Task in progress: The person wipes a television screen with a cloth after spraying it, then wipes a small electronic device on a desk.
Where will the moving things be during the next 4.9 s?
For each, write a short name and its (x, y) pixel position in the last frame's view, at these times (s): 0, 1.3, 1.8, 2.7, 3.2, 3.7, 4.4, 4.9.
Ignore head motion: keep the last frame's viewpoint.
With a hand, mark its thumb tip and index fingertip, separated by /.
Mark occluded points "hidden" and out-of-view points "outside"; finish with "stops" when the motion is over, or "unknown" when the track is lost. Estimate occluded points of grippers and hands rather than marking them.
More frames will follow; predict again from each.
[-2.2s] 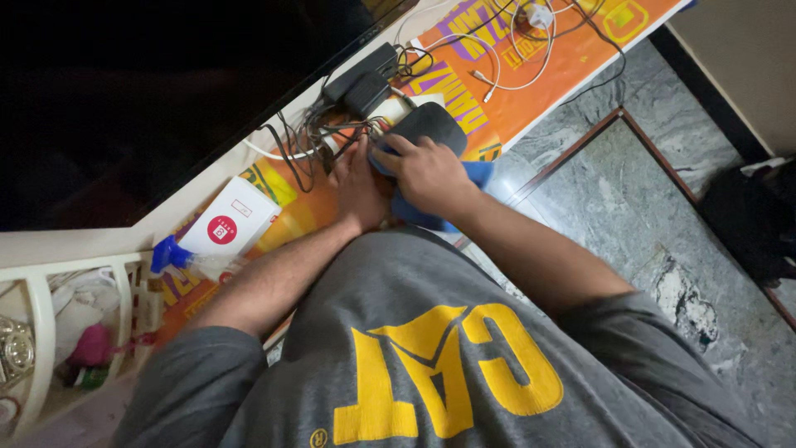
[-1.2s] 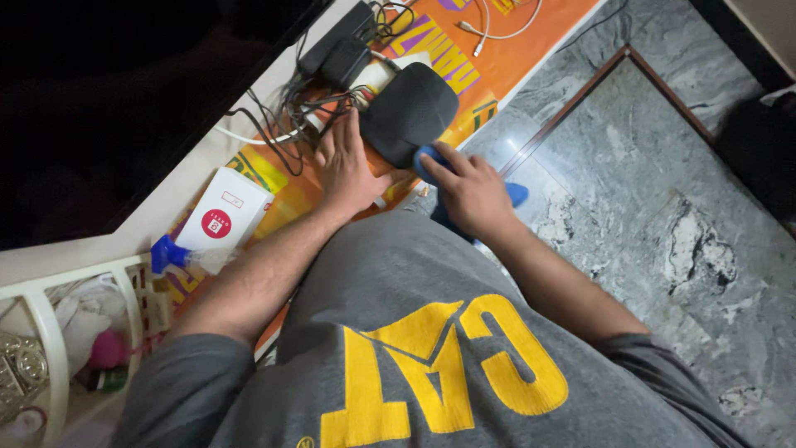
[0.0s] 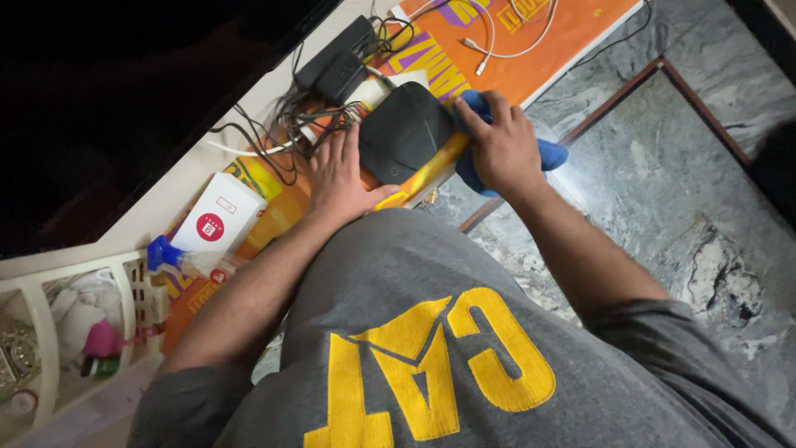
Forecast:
blue cleaning cloth: (488, 159) (439, 155) (435, 148) (464, 124) (462, 132) (452, 175) (454, 194) (444, 180)
left hand: (397, 191)/(353, 121) (394, 184)/(346, 125) (392, 184)/(344, 124) (394, 186)/(344, 129) (396, 188)/(348, 139) (395, 190)/(347, 139) (393, 188)/(347, 136) (399, 183)/(347, 128)
right hand: (473, 143)/(448, 104) (392, 155)/(364, 123) (394, 135)/(361, 112) (428, 108)/(395, 88) (438, 115)/(411, 95) (433, 154)/(411, 126) (436, 187)/(415, 163) (453, 159)/(455, 123)

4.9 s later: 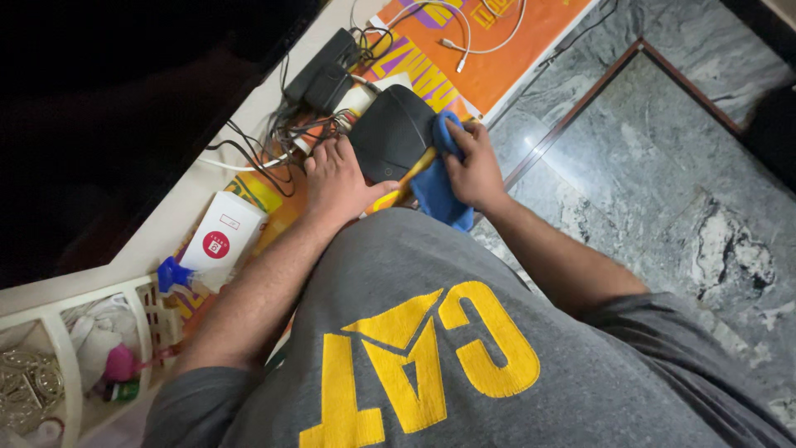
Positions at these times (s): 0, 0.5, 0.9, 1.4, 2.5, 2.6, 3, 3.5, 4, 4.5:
blue cleaning cloth: (442, 180) (460, 185) (466, 182) (460, 202) (427, 243) (435, 221) (412, 245) (435, 200) (447, 190) (444, 197)
left hand: (397, 187)/(342, 138) (389, 190)/(349, 122) (385, 192)/(361, 126) (383, 189)/(365, 129) (375, 191)/(362, 134) (376, 193)/(361, 136) (375, 195)/(359, 139) (375, 195)/(392, 156) stops
right hand: (449, 159)/(448, 124) (461, 151)/(464, 108) (447, 157)/(442, 129) (447, 184)/(434, 161) (419, 215)/(406, 197) (432, 193)/(424, 174) (410, 219)/(403, 195) (433, 189)/(426, 161) (443, 173)/(436, 148) (441, 181)/(433, 159)

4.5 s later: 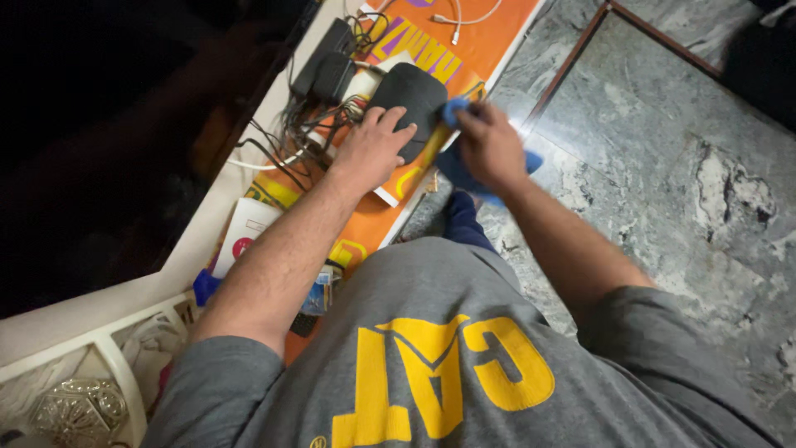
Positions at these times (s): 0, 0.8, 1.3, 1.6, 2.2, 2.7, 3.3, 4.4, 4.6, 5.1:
blue cleaning cloth: (470, 157) (457, 158) (470, 146) (456, 190) (454, 203) (460, 165) (467, 156) (464, 184) (484, 137) (478, 89)
left hand: (400, 165)/(413, 128) (401, 168)/(415, 130) (403, 167)/(416, 129) (403, 167)/(416, 130) (406, 161)/(418, 126) (404, 162)/(416, 126) (405, 163)/(416, 127) (399, 158)/(419, 122) (421, 158)/(418, 127) (442, 123)/(406, 83)
right hand: (465, 141)/(454, 120) (451, 142)/(447, 113) (466, 129)/(461, 99) (447, 175)/(436, 154) (445, 177)/(434, 157) (458, 145)/(453, 116) (462, 137)/(454, 110) (461, 156)/(450, 129) (487, 110)/(485, 68) (449, 72)/(420, 50)

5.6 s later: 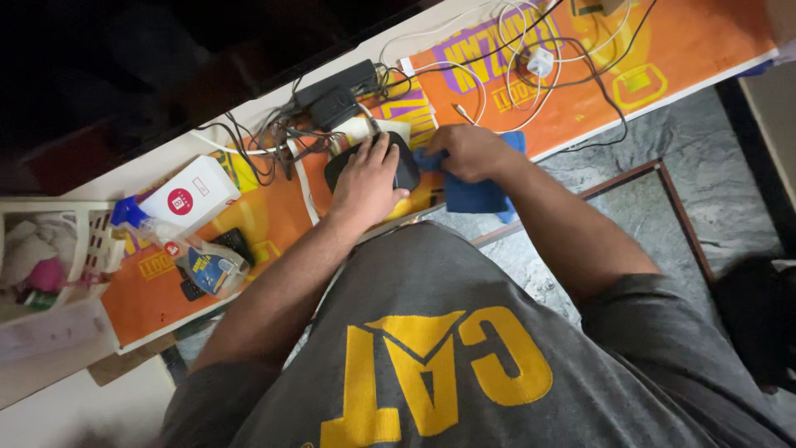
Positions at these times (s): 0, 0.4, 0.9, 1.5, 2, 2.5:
blue cleaning cloth: (475, 184) (449, 172) (445, 174) (460, 202) (407, 215) (369, 213)
left hand: (406, 196)/(394, 145) (407, 194)/(393, 145) (405, 195)/(393, 147) (393, 200)/(386, 155) (309, 232)/(309, 213) (286, 202)/(280, 173)
right hand: (445, 159)/(424, 146) (430, 151)/(412, 135) (433, 155)/(413, 140) (440, 181)/(417, 161) (394, 197)/(381, 178) (379, 192)/(382, 169)

